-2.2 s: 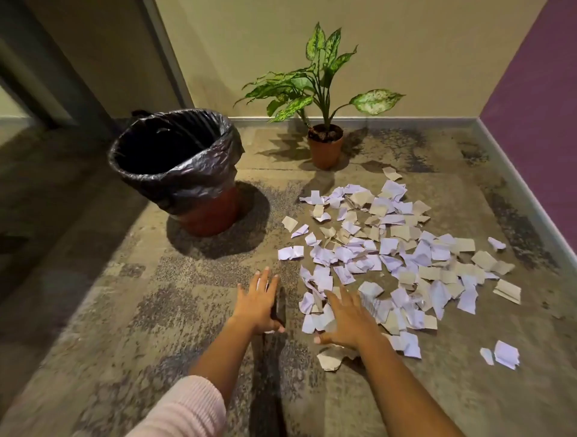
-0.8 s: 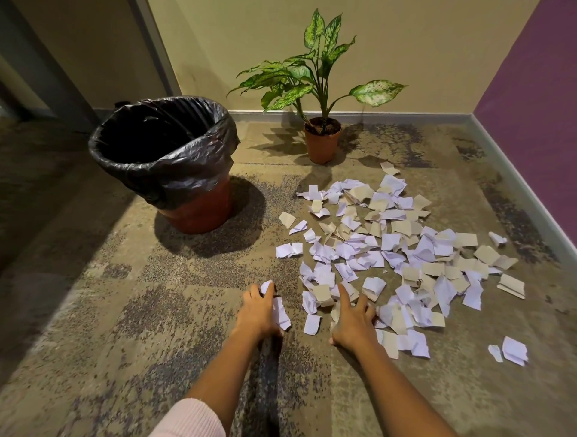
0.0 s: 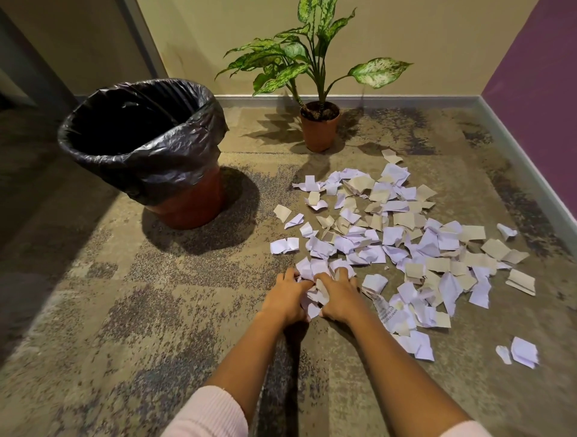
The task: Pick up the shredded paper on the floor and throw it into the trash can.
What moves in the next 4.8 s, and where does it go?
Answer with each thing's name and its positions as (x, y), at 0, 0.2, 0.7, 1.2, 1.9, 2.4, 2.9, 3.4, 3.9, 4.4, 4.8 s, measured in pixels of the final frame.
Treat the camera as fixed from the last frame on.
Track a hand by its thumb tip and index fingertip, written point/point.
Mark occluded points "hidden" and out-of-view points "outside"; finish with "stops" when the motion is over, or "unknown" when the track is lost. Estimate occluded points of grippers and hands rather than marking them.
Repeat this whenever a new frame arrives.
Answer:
handful of white paper scraps: (307, 288) (308, 285) (276, 264) (163, 90) (116, 118) hidden hidden hidden hidden hidden hidden
handful of beige and white paper scraps: (325, 288) (325, 289) (332, 266) (298, 199) (188, 90) (161, 117) hidden hidden hidden hidden hidden
bunch of torn paper scraps: (404, 314) (404, 314) (404, 314) (404, 314) (404, 314) (404, 314) (404, 314) (404, 314) (413, 307) (420, 276) (423, 284)
left hand: (302, 305)/(310, 283) (304, 304)/(310, 292) (270, 263)/(277, 257) (158, 116)/(171, 97) (108, 118)/(117, 103) (107, 118)/(118, 100) (128, 91)/(139, 77) (314, 232)/(311, 195) (321, 304)/(321, 254) (367, 333)/(367, 266) (373, 341)/(393, 272)
right hand: (324, 310)/(317, 277) (326, 302)/(316, 285) (331, 270)/(321, 262) (294, 204)/(282, 192) (177, 98)/(159, 79) (147, 109)/(147, 75) (191, 89)/(179, 69) (331, 216)/(340, 199) (387, 346)/(404, 279) (400, 336)/(420, 279) (387, 364)/(412, 293)

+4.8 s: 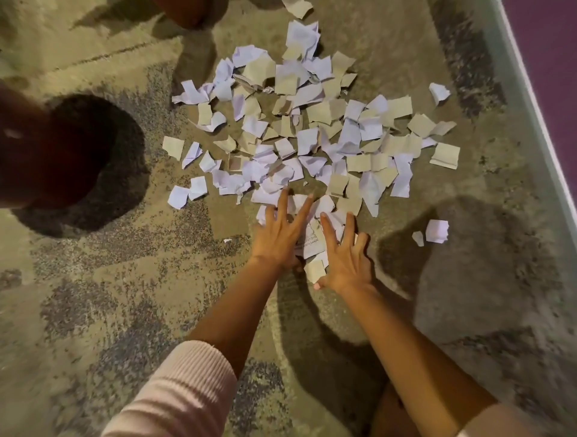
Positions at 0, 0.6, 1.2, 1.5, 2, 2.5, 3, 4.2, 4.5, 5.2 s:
bunch of torn paper scraps: (311, 236) (306, 221) (217, 20) hidden hidden outside outside hidden hidden hidden
left hand: (299, 263)/(306, 194) (276, 235)/(294, 230) (180, 194)/(210, 174) (6, 140)/(46, 115) outside outside outside (328, 179)/(324, 145) (342, 242)/(335, 214) (325, 270)/(317, 243)
right hand: (313, 280)/(328, 211) (329, 238)/(328, 220) (344, 157)/(363, 136) (194, 71)/(226, 45) outside outside outside (385, 163)/(377, 130) (407, 228)/(406, 208) (416, 239)/(439, 218)

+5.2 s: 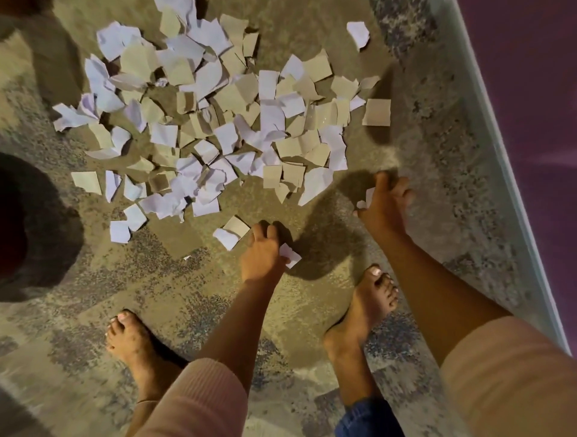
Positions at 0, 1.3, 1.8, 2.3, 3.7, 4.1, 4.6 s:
bunch of mostly white paper scraps: (189, 185) (189, 185) (189, 185) (189, 185) (200, 207) (190, 194) (100, 201)
left hand: (284, 260)/(271, 235) (229, 243)/(226, 233) (198, 277)/(180, 260) (179, 266)/(176, 248) (178, 228)/(178, 197) (159, 222)/(159, 204) (77, 241)/(64, 221)
right hand: (361, 208)/(379, 182) (297, 231)/(304, 228) (230, 236)/(235, 230) (209, 244)/(213, 236) (223, 216)/(197, 195) (214, 192)/(208, 175) (128, 199)/(127, 172)

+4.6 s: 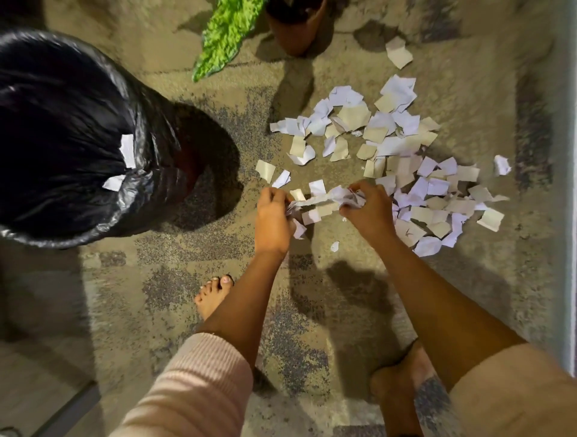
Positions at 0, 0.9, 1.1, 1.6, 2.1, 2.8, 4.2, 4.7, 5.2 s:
bunch of mostly white paper scraps: (320, 201) (115, 143) (87, 148) (85, 158) (103, 155) stops
handful of white paper scraps: hidden hidden hidden hidden hidden (313, 209) (322, 202) (337, 203) (381, 194)
handful of mostly beige paper scraps: hidden hidden hidden hidden (424, 223) (424, 223) (424, 223) (428, 231) (437, 199)
left hand: (287, 218)/(289, 202) (59, 158)/(43, 146) (34, 158)/(24, 152) (59, 170)/(36, 155) (68, 163)/(51, 139) (293, 211)/(293, 200) (331, 225)/(307, 183) (337, 223)/(332, 186) (382, 212)/(373, 168)
right hand: (338, 207)/(347, 191) (104, 153)/(108, 126) (72, 158)/(78, 134) (58, 175)/(69, 131) (111, 144)/(99, 110) (329, 211)/(326, 196) (385, 205)/(395, 198) (396, 241)/(446, 226) (414, 218)/(458, 194)

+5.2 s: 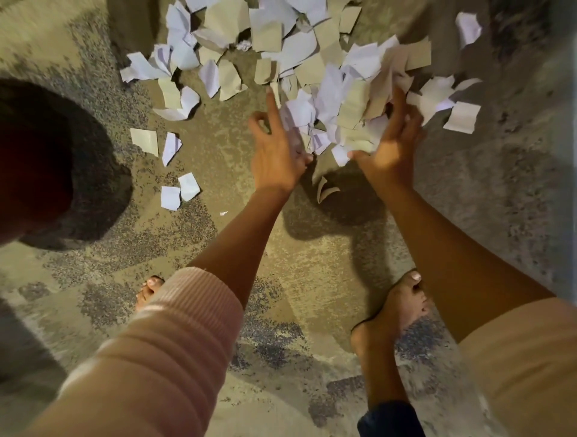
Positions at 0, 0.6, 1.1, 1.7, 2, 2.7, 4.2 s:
handful of white paper scraps: (298, 126) (320, 119) (312, 130) (265, 151) (205, 167) outside outside
handful of mostly beige paper scraps: (370, 113) (350, 105) (344, 127) (346, 127) (300, 118) outside outside
left hand: (304, 151)/(268, 93) (318, 154)/(323, 74) (296, 149)/(309, 121) (266, 168)/(262, 149) (212, 182)/(202, 162) outside outside
right hand: (348, 148)/(401, 95) (331, 149)/(362, 65) (349, 145)/(347, 127) (357, 141)/(349, 134) (312, 143)/(303, 134) outside outside

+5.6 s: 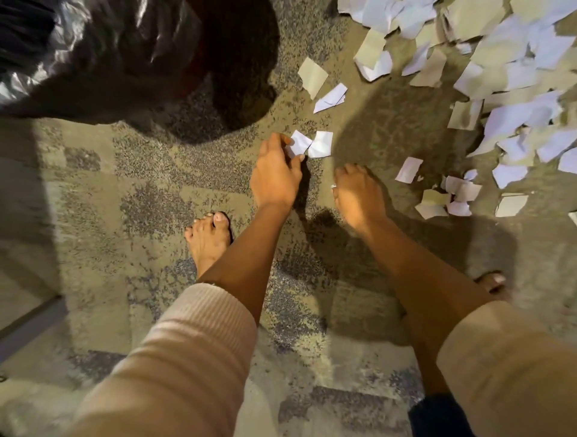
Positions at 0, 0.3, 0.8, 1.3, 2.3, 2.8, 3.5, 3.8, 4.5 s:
bunch of white and beige paper scraps: (482, 68) (482, 68) (482, 68) (482, 68) (472, 49) (439, 69) (464, 86) (450, 112) (444, 112)
left hand: (299, 154)/(287, 143) (305, 152)/(289, 133) (303, 130)/(296, 125) (316, 114)/(305, 65) (412, 68)/outside (426, 102)/(439, 37) (447, 117)/(490, 53) (439, 116)/(465, 92) (406, 118)/(430, 89)
right hand: (347, 190)/(342, 178) (345, 193)/(339, 186) (325, 151)/(333, 129) (329, 148)/(325, 137) outside (451, 89)/(477, 40) (454, 124)/(507, 50) (460, 140)/(480, 94) (492, 111)/(494, 111)

